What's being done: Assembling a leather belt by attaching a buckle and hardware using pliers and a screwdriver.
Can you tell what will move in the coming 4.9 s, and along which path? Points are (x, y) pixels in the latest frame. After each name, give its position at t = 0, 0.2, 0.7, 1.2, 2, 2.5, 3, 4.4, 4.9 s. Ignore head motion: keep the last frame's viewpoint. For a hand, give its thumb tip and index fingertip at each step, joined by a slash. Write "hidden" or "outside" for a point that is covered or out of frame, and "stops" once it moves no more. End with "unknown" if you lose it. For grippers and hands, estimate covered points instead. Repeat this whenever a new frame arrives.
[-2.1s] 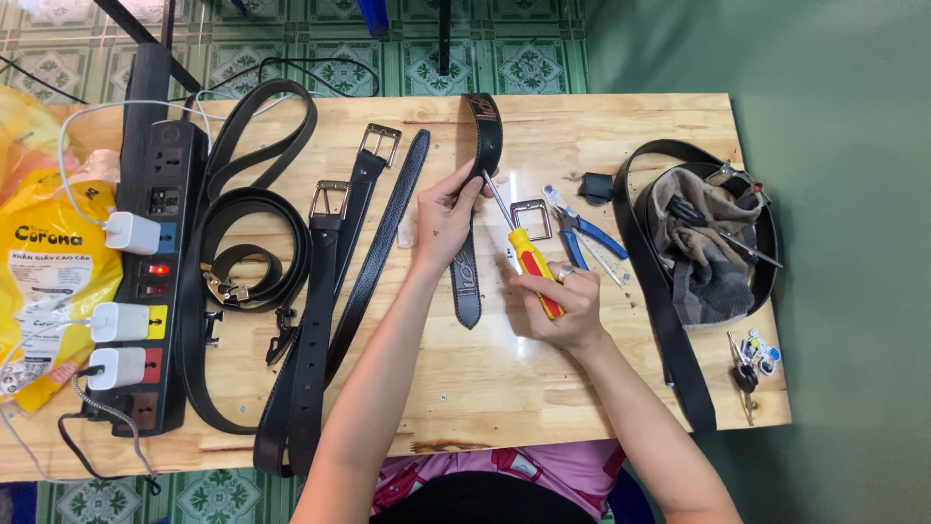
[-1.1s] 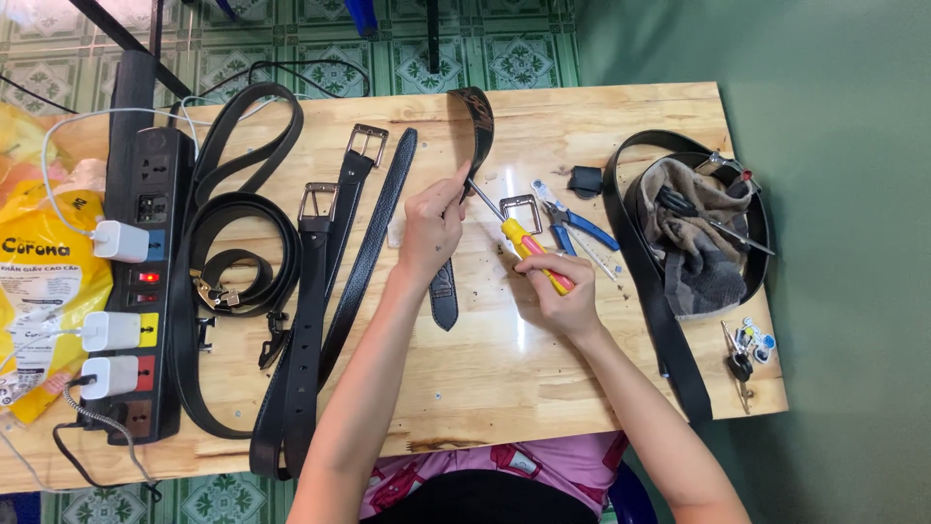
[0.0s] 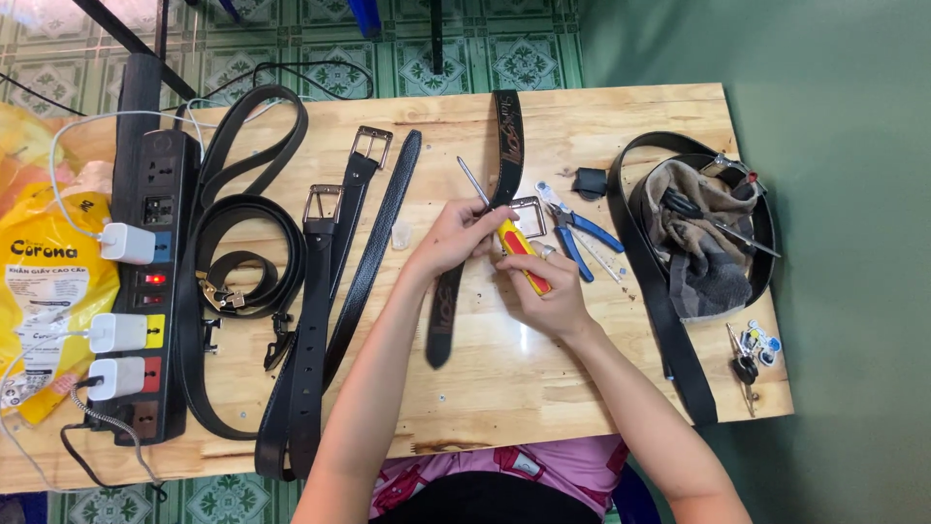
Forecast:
black leather belt strap with brown lettering: (496, 204) (502, 203) (509, 213) (471, 201) (469, 197) (478, 199) (485, 198) (509, 217) (482, 193)
yellow and red screwdriver: (511, 236) (509, 239) (521, 296) (537, 311) (529, 265) (525, 251) (536, 238) (508, 263) (524, 343)
left hand: (507, 210)/(503, 230) (499, 199)/(498, 229) (506, 199)/(502, 235) (458, 175)/(472, 187) (451, 170)/(462, 180) (465, 177)/(487, 164) (479, 191)/(500, 175) (501, 206)/(513, 210) (472, 180)/(486, 187)
right hand: (512, 267)/(501, 270) (508, 273)/(499, 278) (519, 337)/(503, 343) (521, 355)/(514, 338) (532, 317)/(527, 273) (541, 296)/(524, 251) (563, 260)/(540, 260) (503, 294)/(490, 284) (521, 391)/(509, 370)

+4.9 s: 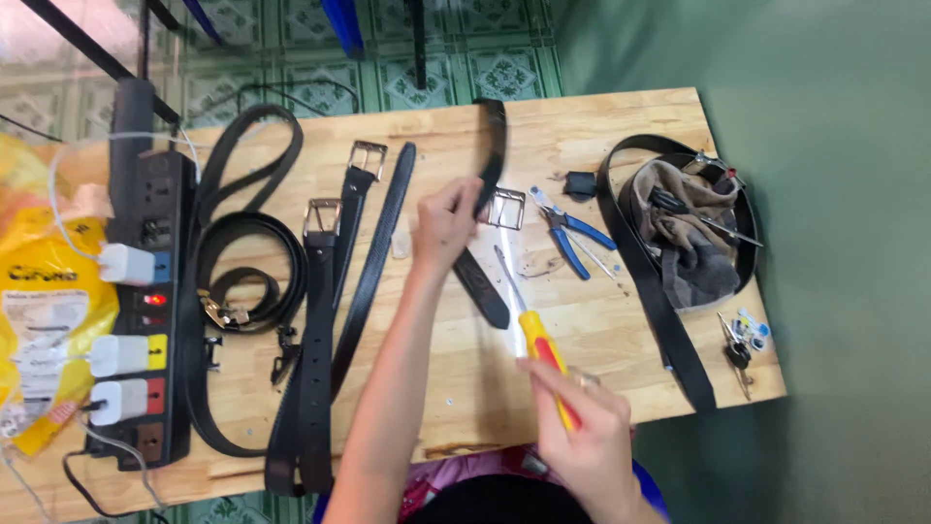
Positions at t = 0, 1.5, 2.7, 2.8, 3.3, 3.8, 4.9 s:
black leather belt strap with brown lettering: (482, 196) (457, 194) (452, 188) (458, 185) (493, 192) (501, 203) (499, 249)
yellow and red screwdriver: (535, 335) (548, 240) stops
blue-handled cutting pliers: (566, 229) (572, 223) (582, 214) (589, 207) (564, 218) (528, 241) (538, 277)
left hand: (472, 184)/(485, 191) (453, 178)/(464, 177) (463, 199)/(440, 174) (465, 193)/(450, 171) (486, 211)/(494, 202) (485, 215)/(496, 205) (483, 243)/(485, 254)
right hand: (535, 382)/(522, 362) (566, 218)/(575, 222) (576, 211)/(579, 200) (590, 212)/(586, 199) (583, 218)/(564, 197) (551, 234)/(505, 232) (551, 263)/(521, 272)

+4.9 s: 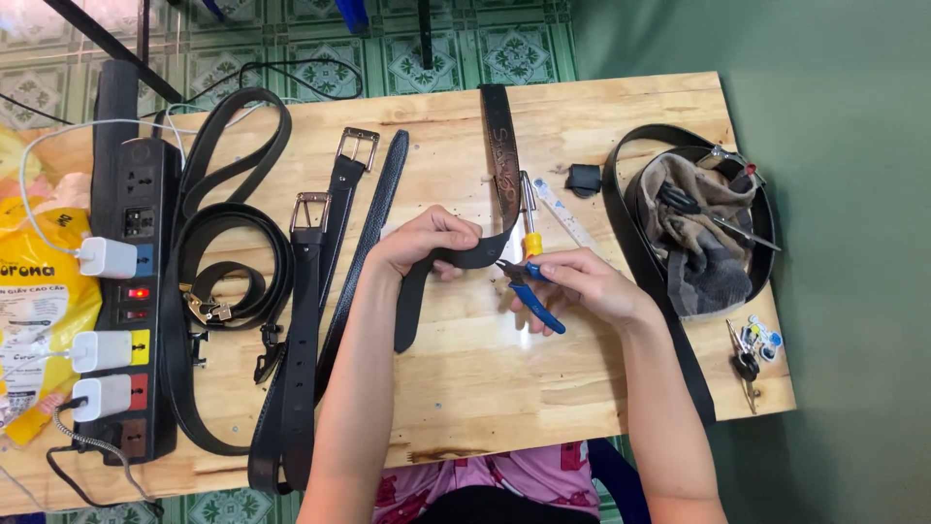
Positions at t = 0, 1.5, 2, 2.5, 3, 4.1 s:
black leather belt strap with brown lettering: (490, 250) (488, 259) (491, 251) (492, 253) (493, 245) (498, 227)
left hand: (474, 244)/(475, 255) (476, 254)/(476, 265) (474, 245)/(478, 254) (476, 246)/(478, 254) (473, 243)/(475, 254) (480, 235)/(488, 235)
right hand: (542, 270)/(510, 278) (538, 267)/(514, 277) (540, 264)/(509, 274) (538, 265)/(508, 274) (535, 261)/(506, 269) (543, 254)/(506, 250)

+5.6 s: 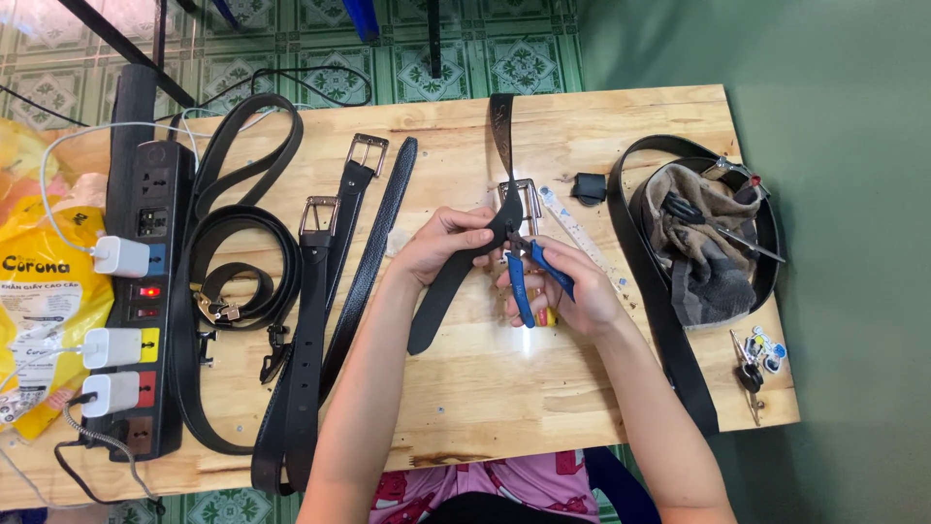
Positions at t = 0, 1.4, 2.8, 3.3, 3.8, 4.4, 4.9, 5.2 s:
black leather belt strap with brown lettering: (505, 221) (495, 238) (490, 254) (489, 262) (491, 263) (491, 267) (492, 257) (495, 246)
blue-handled cutting pliers: (527, 262) (526, 270) (525, 283) (520, 286) (526, 286) (526, 291) (534, 294) (529, 268)
left hand: (495, 239)/(506, 225) (478, 242)/(487, 241) (475, 249)/(480, 259) (476, 256)/(479, 264) (478, 258)/(485, 264) (480, 261)/(488, 267) (474, 249)/(484, 255) (478, 243)/(482, 247)
right hand: (547, 256)/(507, 247) (541, 264)/(504, 258) (541, 277)/(507, 277) (542, 276)/(511, 280) (539, 276)/(508, 274) (543, 280)/(509, 281) (558, 281)/(525, 273) (563, 247)/(519, 252)

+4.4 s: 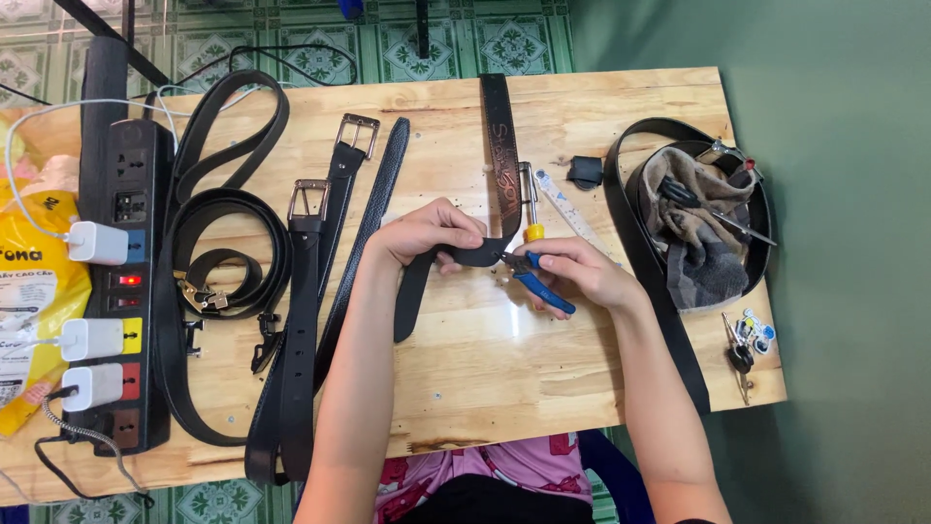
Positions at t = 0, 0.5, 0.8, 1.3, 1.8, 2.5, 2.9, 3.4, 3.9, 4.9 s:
black leather belt strap with brown lettering: (490, 250) (491, 240) (495, 229) (495, 201) (495, 192) (490, 187) (488, 198) (484, 185) (483, 174) (470, 180)
yellow and red screwdriver: (532, 234) (532, 234) (532, 234) (532, 234) (532, 234) (532, 234) (541, 247) (538, 250) (545, 249) (550, 255)
blue-handled cutting pliers: (529, 274) (538, 276) (534, 250) (537, 243) (598, 202) (572, 221) (578, 204) stops
left hand: (479, 245)/(487, 251) (472, 232)/(482, 239) (478, 226)/(481, 230) (481, 226)/(488, 210) (485, 219)/(477, 211) (475, 184)/(483, 192) (492, 213)/(490, 189) (491, 193)/(474, 137) (484, 198)/(478, 136) (478, 177)/(481, 152)
right hand: (544, 263)/(509, 265) (559, 264)/(526, 256) (565, 230)/(520, 235) (571, 241)/(518, 228) (583, 201)/(598, 166) (553, 210)/(560, 202) (527, 226)/(526, 229) (521, 232)/(517, 229) (521, 253)/(527, 253) (528, 240)/(520, 262)

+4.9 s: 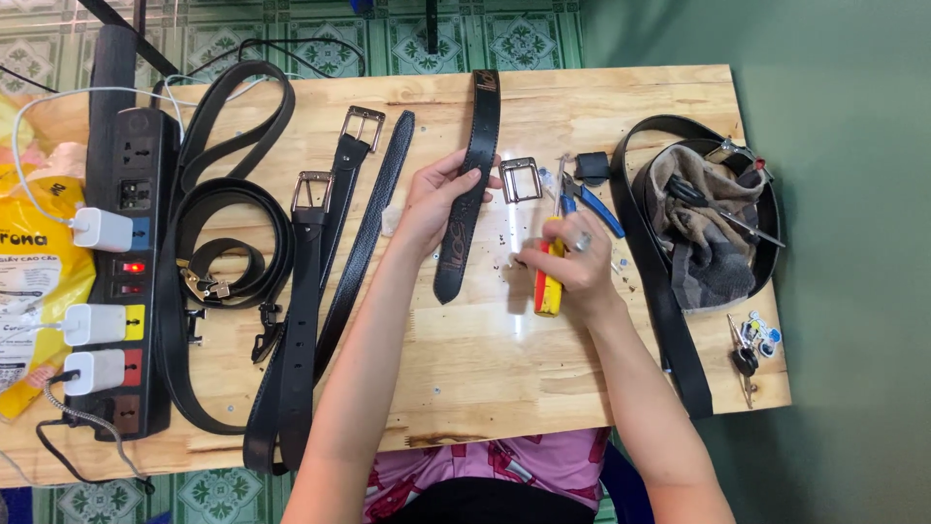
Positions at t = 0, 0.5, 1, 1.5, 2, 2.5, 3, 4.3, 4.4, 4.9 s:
black leather belt strap with brown lettering: (474, 175) (483, 171) (493, 174) (494, 173) (498, 177) (499, 179) (477, 168) (451, 164) (446, 165) (441, 165)
yellow and red screwdriver: (551, 250) (547, 241) (543, 247) (566, 224) (567, 229) (553, 239) (546, 219) (563, 189) (567, 184) (485, 214)
left hand: (482, 172)/(486, 147) (489, 178)/(492, 158) (497, 184)/(503, 165) (490, 182)/(505, 158) (491, 188)/(506, 164) (490, 189)/(507, 166) (476, 179)/(481, 150) (449, 160)/(458, 137) (447, 157)/(455, 138) (443, 165)/(447, 160)
right hand: (530, 236)/(522, 258) (525, 253)/(528, 250) (533, 269)/(518, 239) (577, 220)/(551, 207) (578, 224)/(550, 208) (554, 241)/(541, 213) (550, 216)/(564, 199) (572, 224)/(597, 214) (574, 227)/(600, 219) (485, 269)/(487, 264)

